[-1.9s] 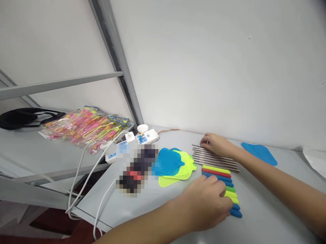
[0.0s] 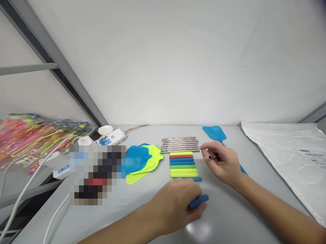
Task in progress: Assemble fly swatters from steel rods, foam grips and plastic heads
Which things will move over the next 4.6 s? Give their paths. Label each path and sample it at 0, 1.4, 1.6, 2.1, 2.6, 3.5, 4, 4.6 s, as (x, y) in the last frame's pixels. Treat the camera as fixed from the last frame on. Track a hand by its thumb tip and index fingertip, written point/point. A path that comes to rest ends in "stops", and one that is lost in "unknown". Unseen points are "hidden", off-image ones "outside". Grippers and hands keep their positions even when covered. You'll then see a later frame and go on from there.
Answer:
telescopic steel rod: (214, 157) (198, 176) (205, 186) (196, 165) (186, 157) (182, 155) (182, 174) (193, 185)
blue foam grip: (196, 201) hidden (192, 198) (182, 180) (166, 170) (180, 171) (166, 198) (172, 203)
right hand: (206, 154)/(202, 152) (181, 175)/(181, 197) (185, 181)/(177, 184) (221, 113)/(208, 135) (208, 116)/(194, 140) (182, 115)/(178, 133) (129, 153)/(139, 149) (136, 147)/(145, 145)

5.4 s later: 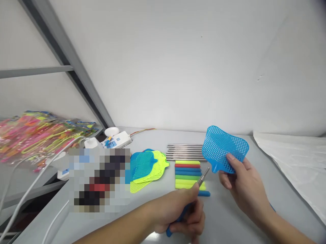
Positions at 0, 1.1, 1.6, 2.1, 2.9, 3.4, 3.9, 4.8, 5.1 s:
telescopic steel rod: (201, 180) (202, 181) (201, 182) (191, 190) (206, 177) (208, 181) (222, 171) (238, 166) (231, 169)
blue foam grip: (179, 217) (182, 212) (178, 213) (175, 213) (165, 226) (166, 229) (158, 227) (153, 227) (152, 229)
blue plastic swatter head: (224, 148) (225, 152) (224, 153) (216, 156) (239, 139) (243, 144) (279, 132) (309, 116) (304, 120)
left hand: (192, 175)/(191, 220) (194, 178)/(193, 222) (196, 181)/(188, 214) (196, 176)/(197, 202) (198, 182)/(197, 200) (201, 186)/(199, 206) (200, 186)/(195, 206) (203, 189)/(197, 209) (203, 187)/(199, 211)
right hand: (227, 153)/(229, 164) (225, 157)/(228, 176) (220, 161)/(227, 182) (213, 163)/(222, 185) (240, 141)/(251, 160) (208, 166)/(215, 188) (234, 150)/(233, 170) (225, 161)/(231, 187) (222, 163)/(226, 189)

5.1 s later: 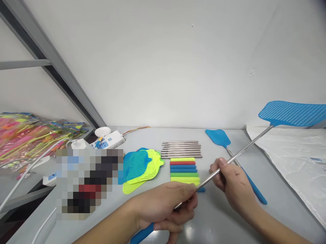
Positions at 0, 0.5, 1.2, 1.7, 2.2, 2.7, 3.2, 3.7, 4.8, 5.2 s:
telescopic steel rod: (224, 165) (225, 162) (225, 161) (244, 158) (240, 156) (257, 144) (261, 151) (257, 160) (234, 155) (230, 160)
blue foam grip: (144, 233) (144, 231) (150, 231) (150, 231) (149, 232) (164, 213) (161, 209) (163, 219) (176, 204) (173, 208)
blue plastic swatter head: (294, 114) (299, 107) (305, 101) outside outside outside hidden hidden (284, 95) (287, 112)
left hand: (196, 185)/(192, 210) (194, 181)/(185, 206) (196, 187)/(189, 209) (194, 193)/(187, 216) (195, 192)/(190, 215) (193, 187)/(184, 208) (189, 188)/(185, 212) (198, 199)/(192, 223) (193, 185)/(192, 208) (195, 186)/(195, 208)
right hand: (215, 160)/(220, 185) (216, 155)/(228, 180) (226, 147)/(236, 169) (243, 142)/(240, 165) (225, 153)/(227, 174) (240, 138)/(248, 160) (249, 141)/(252, 163) (240, 155)/(243, 178) (218, 158)/(195, 161) (232, 150)/(213, 150)

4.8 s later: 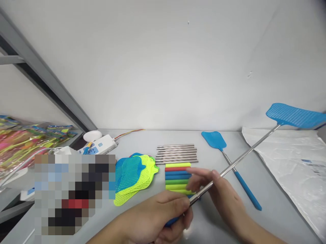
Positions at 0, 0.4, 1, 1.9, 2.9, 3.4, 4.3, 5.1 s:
telescopic steel rod: (232, 166) (228, 171) (212, 175) (190, 193) (215, 164) (229, 159) (221, 162) (218, 158)
blue foam grip: (171, 221) (168, 226) (164, 218) (164, 220) (230, 190) (240, 179) (235, 191) (240, 192)
blue plastic swatter head: (295, 116) (296, 134) (264, 142) (227, 172) (200, 130) (220, 141) (219, 143) (211, 140)
blue fly swatter: (228, 160) (228, 160) (228, 160) (228, 160) (228, 160) (228, 160) (260, 170) (259, 168)
left hand: (190, 200)/(189, 226) (191, 201)/(192, 227) (185, 195)/(184, 220) (184, 195)/(184, 222) (181, 177)/(191, 180) (188, 185)/(186, 196) (184, 181)/(182, 193) (240, 189)/(243, 194)
right hand: (216, 168)/(192, 171) (230, 159)/(210, 159) (234, 151)/(217, 150) (223, 162)/(217, 156) (227, 192)/(223, 179) (249, 177)/(248, 174) (264, 185)/(255, 165) (253, 182)/(248, 168)

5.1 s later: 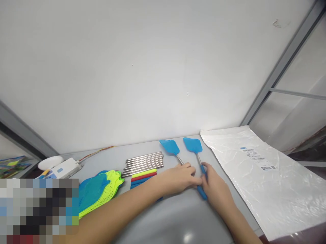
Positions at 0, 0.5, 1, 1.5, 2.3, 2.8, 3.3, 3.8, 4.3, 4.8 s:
telescopic steel rod: (180, 161) (185, 161) (180, 163) (180, 168) (178, 168) (178, 168) (177, 168) stops
blue foam grip: (197, 186) (200, 187) (193, 187) (191, 195) (190, 196) (189, 193) (190, 195) (190, 197) (190, 196) (188, 191)
blue fly swatter: (200, 161) (200, 158) (190, 162) (183, 166) (182, 168) (184, 170) (182, 171) (186, 171) stops
left hand: (193, 182)/(196, 186) (199, 183)/(202, 186) (194, 195)/(195, 185) (191, 204)/(191, 183) (191, 208)/(190, 184) (190, 205)/(189, 183) (191, 207)/(189, 184) (192, 208)/(190, 184) (193, 211)/(189, 184) (190, 227)/(194, 204)
right hand: (204, 174)/(202, 164) (204, 172)/(203, 164) (199, 175)/(197, 167) (193, 181)/(189, 171) (192, 183)/(188, 173) (194, 185)/(189, 177) (192, 185)/(189, 178) (193, 185)/(190, 178) (195, 182)/(191, 177) (194, 184)/(192, 178)

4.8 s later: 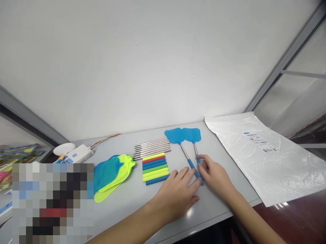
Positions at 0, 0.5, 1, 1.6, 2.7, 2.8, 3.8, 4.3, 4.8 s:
telescopic steel rod: (151, 141) (151, 141) (151, 141) (151, 141) (147, 141) (144, 132) (147, 151) (139, 167) (138, 182)
blue foam grip: (157, 180) (157, 180) (157, 180) (157, 180) (157, 185) (157, 185) (146, 194) (148, 197) hidden
left hand: (198, 197)/(201, 180) (198, 195)/(199, 175) (199, 198)/(199, 177) (143, 168)/(147, 161) (151, 187)/(148, 191) (151, 186)/(149, 191) (156, 194)/(147, 189) (158, 195)/(150, 191) unknown
right hand: (200, 164)/(197, 159) (200, 165)/(197, 160) (199, 165)/(197, 161) (198, 165)/(197, 162) (138, 142)/(140, 143) (137, 133)/(139, 133) (140, 119)/(150, 146) (120, 152)/(142, 172) (126, 169)/(144, 187)

